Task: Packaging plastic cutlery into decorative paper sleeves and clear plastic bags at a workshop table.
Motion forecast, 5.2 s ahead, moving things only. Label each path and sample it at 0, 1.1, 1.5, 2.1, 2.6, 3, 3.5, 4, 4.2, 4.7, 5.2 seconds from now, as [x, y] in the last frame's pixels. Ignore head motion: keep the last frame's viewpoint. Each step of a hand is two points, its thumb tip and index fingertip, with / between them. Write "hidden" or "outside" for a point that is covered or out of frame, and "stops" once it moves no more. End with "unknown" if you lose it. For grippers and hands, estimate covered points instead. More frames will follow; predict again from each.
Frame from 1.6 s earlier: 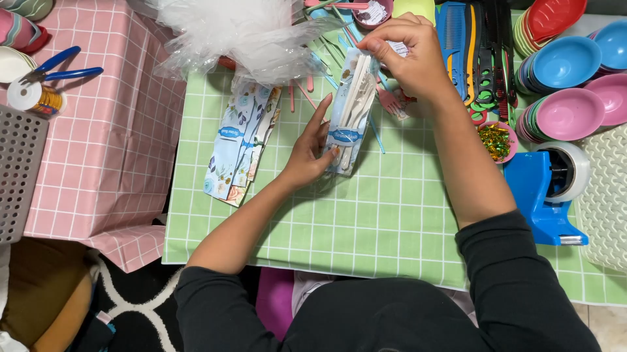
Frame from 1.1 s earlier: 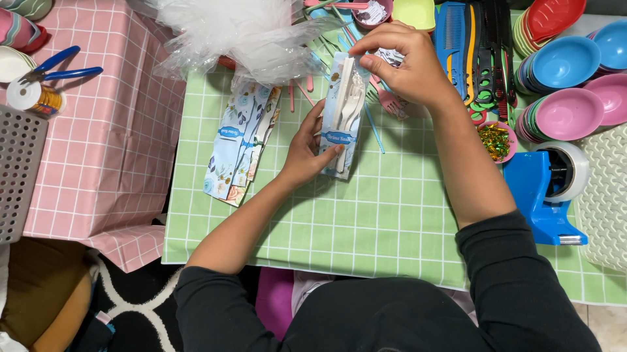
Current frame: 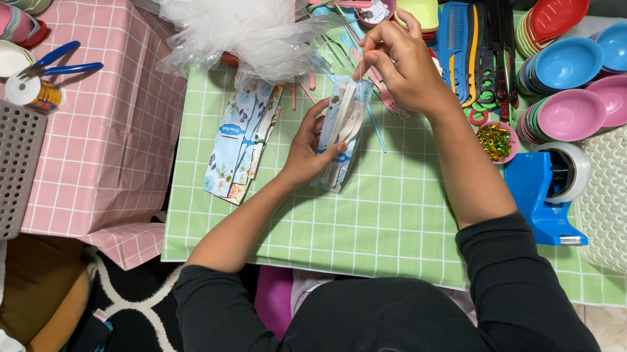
left hand: [345, 144]/[330, 101] [335, 136]/[324, 99] [331, 130]/[319, 98] [331, 133]/[318, 99] [334, 133]/[326, 102] [334, 134]/[327, 102] [334, 134]/[327, 101] [331, 131]/[322, 98] stops
right hand: [365, 50]/[369, 56] [337, 86]/[356, 73] [337, 109]/[344, 69] [344, 110]/[338, 66] [350, 76]/[359, 60] [350, 75]/[359, 68] [341, 90]/[348, 71] [342, 75]/[349, 78] [343, 71]/[355, 72] [344, 84]/[353, 76] [344, 95]/[354, 92]

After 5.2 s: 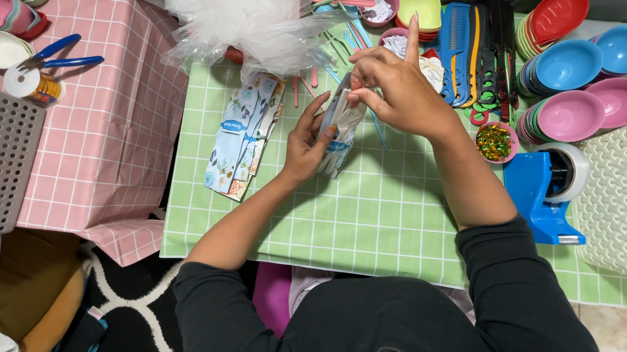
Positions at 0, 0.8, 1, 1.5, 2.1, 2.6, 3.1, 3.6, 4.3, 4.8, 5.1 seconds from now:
white cutlery set in floral sleeve and clear bag: [342, 125] [341, 125] [349, 125] [336, 124] [350, 126] [400, 152] [408, 150] [405, 152] [411, 160] [415, 166] [415, 169]
left hand: [334, 127]/[327, 95] [334, 127]/[327, 97] [337, 132]/[337, 109] [323, 120]/[324, 104] [335, 123]/[339, 107] [397, 111]/[405, 104] [392, 120]/[392, 91] [395, 117]/[402, 98] [400, 114]/[402, 97] [403, 118]/[414, 108] [396, 115]/[402, 106]
right hand: [348, 93]/[358, 90] [343, 89]/[359, 83] [362, 77]/[379, 60] [376, 24]/[374, 30] [359, 105]/[372, 89] [414, 128]/[415, 133] [427, 126]/[418, 128] [419, 126]/[410, 122] [419, 138]/[431, 106] [434, 125]/[430, 109] [434, 124]/[435, 105]

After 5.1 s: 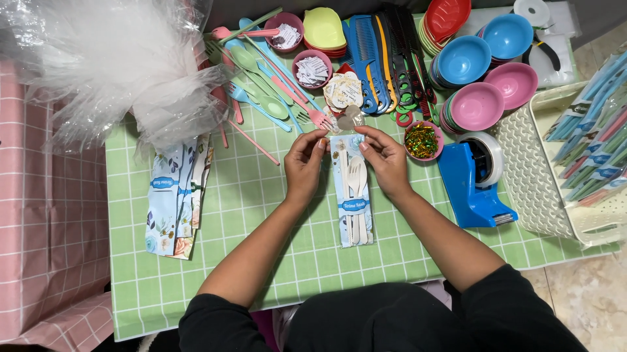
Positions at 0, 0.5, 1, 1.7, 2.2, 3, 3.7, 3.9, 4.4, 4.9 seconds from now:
white cutlery set in floral sleeve and clear bag: [352, 190] [351, 193] [350, 189] [351, 168] [352, 168] [346, 191] stops
left hand: [321, 141]/[325, 131] [331, 144]/[333, 135] [334, 146]/[331, 125] [354, 171]/[326, 117] [348, 161]/[335, 124] [337, 150]/[338, 136] [331, 146]/[320, 129] [331, 145]/[318, 127] [325, 143]/[317, 122] [335, 145]/[328, 132]
right hand: [358, 143]/[355, 125] [356, 146]/[353, 131] [360, 140]/[361, 124] [364, 140]/[376, 106] [364, 139]/[369, 116] [361, 142]/[353, 129] [356, 147]/[354, 136] [354, 146]/[353, 138] [354, 149]/[354, 137] [359, 144]/[362, 139]

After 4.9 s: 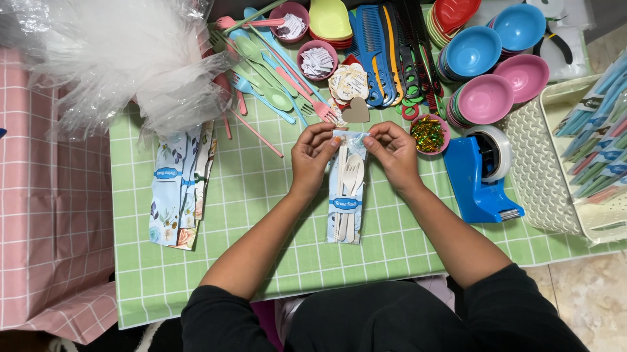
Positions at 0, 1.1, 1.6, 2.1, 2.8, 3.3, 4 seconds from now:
white cutlery set in floral sleeve and clear bag: [347, 186] [345, 186] [350, 185] [351, 180] [359, 176] [344, 171] [345, 179]
left hand: [339, 138]/[333, 125] [326, 133]/[328, 132] [326, 136]/[326, 135] [334, 141]/[329, 134] [363, 165]/[356, 132] [321, 137]/[335, 122] [331, 139]/[334, 132]
right hand: [363, 137]/[367, 133] [356, 139]/[356, 142] [359, 137]/[359, 140] [358, 139]/[360, 144] [368, 137]/[367, 134] [338, 164]/[335, 140] [340, 165]/[335, 155]

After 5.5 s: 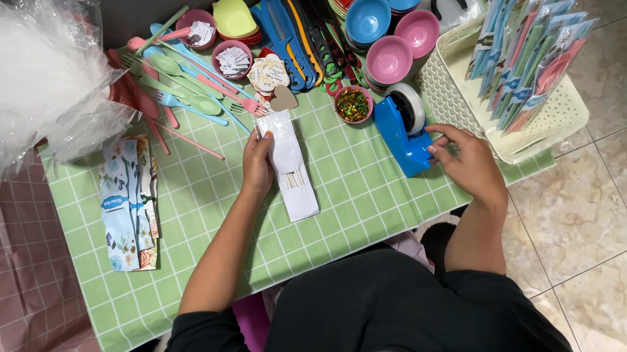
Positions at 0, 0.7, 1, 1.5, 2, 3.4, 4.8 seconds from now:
right hand: [432, 152]/[425, 132] [436, 141]/[431, 126] [436, 145]/[436, 122] [440, 154]/[439, 123] [439, 157]/[437, 132] [439, 161]/[441, 147] [522, 247]/[535, 218]

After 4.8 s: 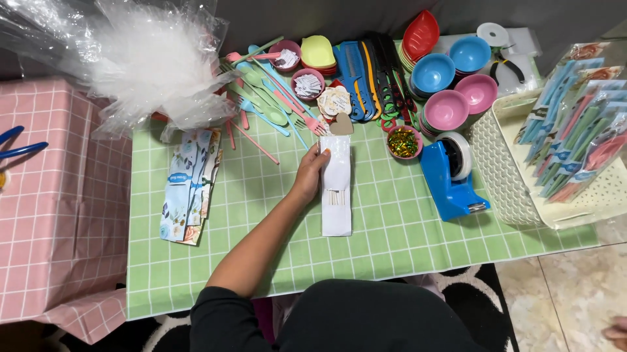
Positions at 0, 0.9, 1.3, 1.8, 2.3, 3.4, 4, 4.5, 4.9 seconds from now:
small piece of clear tape: hidden [347, 176] [341, 148] [349, 146] [347, 142] [341, 149] [337, 152] stops
right hand: [555, 308]/[572, 279] [351, 178]/[344, 140] [343, 149]/[350, 116] [351, 145]/[355, 127] [350, 146]/[359, 123] [343, 152]/[347, 144] [340, 155]/[340, 150] stops

